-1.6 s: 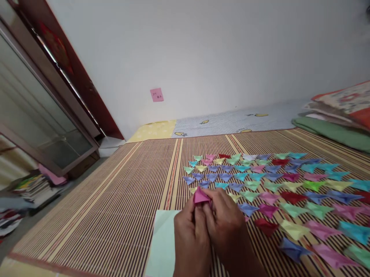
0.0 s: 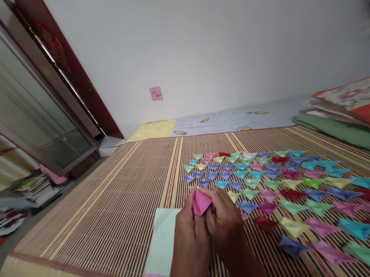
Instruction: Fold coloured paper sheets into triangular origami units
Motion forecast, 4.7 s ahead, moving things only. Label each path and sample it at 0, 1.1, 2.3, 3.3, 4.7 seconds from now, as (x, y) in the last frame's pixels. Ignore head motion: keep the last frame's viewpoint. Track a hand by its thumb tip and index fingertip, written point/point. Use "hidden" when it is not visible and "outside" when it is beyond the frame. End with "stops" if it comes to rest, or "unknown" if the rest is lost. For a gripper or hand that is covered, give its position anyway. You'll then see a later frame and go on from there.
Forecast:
pink origami paper: (201, 202) (200, 202) (205, 206) (204, 207) (201, 247)
left hand: (202, 202)/(208, 192) (195, 198)/(197, 192) (200, 194)/(207, 210) (214, 208)/(213, 216) (205, 241)/(201, 253)
right hand: (208, 198)/(197, 193) (208, 203)/(197, 193) (207, 192)/(201, 195) (209, 196)/(209, 209) (214, 232)/(216, 250)

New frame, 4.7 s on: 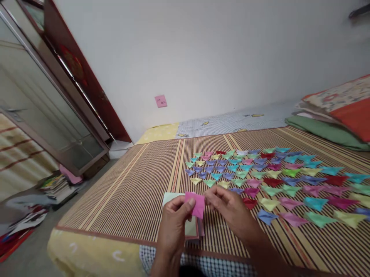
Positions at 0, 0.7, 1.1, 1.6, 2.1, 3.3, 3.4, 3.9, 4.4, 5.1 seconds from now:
pink origami paper: (195, 205) outside hidden hidden hidden outside outside outside outside hidden

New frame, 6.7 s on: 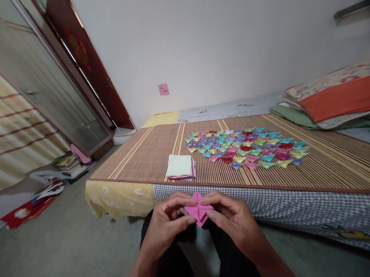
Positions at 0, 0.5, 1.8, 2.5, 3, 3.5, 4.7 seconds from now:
left hand: (197, 220)/(196, 205) (195, 205)/(198, 212) (200, 202)/(201, 197) (203, 201)/(200, 194) (200, 197)/(203, 205) (206, 204)/(202, 212) (201, 204)/(198, 208)
right hand: (205, 210)/(199, 207) (203, 203)/(204, 211) (204, 199)/(209, 209) (204, 195)/(205, 201) (208, 197)/(205, 201) (201, 196)/(201, 203) (204, 197)/(207, 206)

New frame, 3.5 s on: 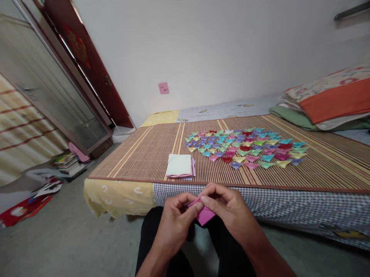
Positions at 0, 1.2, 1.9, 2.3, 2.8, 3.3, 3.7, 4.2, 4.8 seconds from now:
pink origami paper: (203, 211) (196, 203) (194, 201) (194, 198) (192, 201) (193, 197) (193, 197) (193, 197) (198, 201)
left hand: (207, 203)/(202, 210) (202, 203)/(199, 207) (198, 199)/(194, 208) (196, 197)/(194, 200) (195, 200)/(195, 200) (190, 200)/(196, 205) (192, 200)/(195, 198) (193, 198)/(189, 190) (198, 199)/(197, 195)
right hand: (202, 195)/(202, 202) (205, 196)/(207, 205) (202, 199)/(200, 200) (204, 196)/(203, 202) (201, 200)/(198, 204) (201, 200)/(202, 208) (203, 200)/(205, 209) (204, 198)/(207, 208) (201, 197)/(200, 199)

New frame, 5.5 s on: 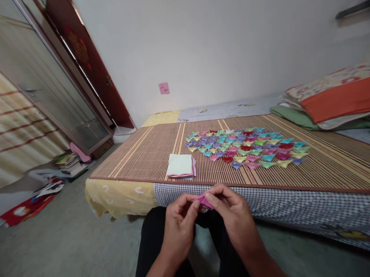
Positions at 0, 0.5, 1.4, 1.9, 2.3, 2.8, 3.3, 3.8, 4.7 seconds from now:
pink origami paper: (203, 202) (197, 199) (196, 201) (204, 204) (205, 210) (199, 200) (201, 202) (202, 205) (201, 201)
left hand: (202, 200)/(205, 204) (193, 195)/(195, 206) (202, 200)/(199, 208) (199, 199)/(202, 209) (209, 205)/(204, 213) (197, 197)/(199, 204) (202, 200)/(204, 203) (202, 204)/(213, 212) (204, 205)/(202, 185)
right hand: (205, 194)/(207, 201) (201, 200)/(204, 212) (201, 199)/(203, 213) (210, 195)/(211, 204) (205, 197)/(209, 209) (206, 197)/(203, 198) (206, 201)/(203, 201) (208, 202)/(207, 211) (209, 201)/(201, 201)

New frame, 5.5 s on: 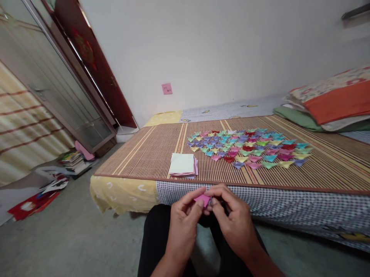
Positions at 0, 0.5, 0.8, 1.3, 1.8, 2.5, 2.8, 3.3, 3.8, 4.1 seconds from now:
pink origami paper: (203, 201) (203, 198) (206, 202) (210, 206) (213, 205) (202, 198) (201, 199) (200, 201) stops
left hand: (205, 199)/(206, 189) (214, 202)/(207, 194) (217, 204)/(211, 212) (212, 200)/(215, 212) (211, 202)/(208, 205) (203, 202)/(204, 199) (202, 203)/(202, 199) (199, 203)/(202, 205) (198, 200)/(200, 204) (199, 199)/(193, 197)
right hand: (212, 197)/(206, 200) (206, 194)/(207, 199) (206, 193)/(207, 200) (206, 193)/(209, 201) (208, 193)/(211, 202) (209, 199)/(205, 195) (205, 202)/(202, 198) (204, 198)/(203, 207) stops

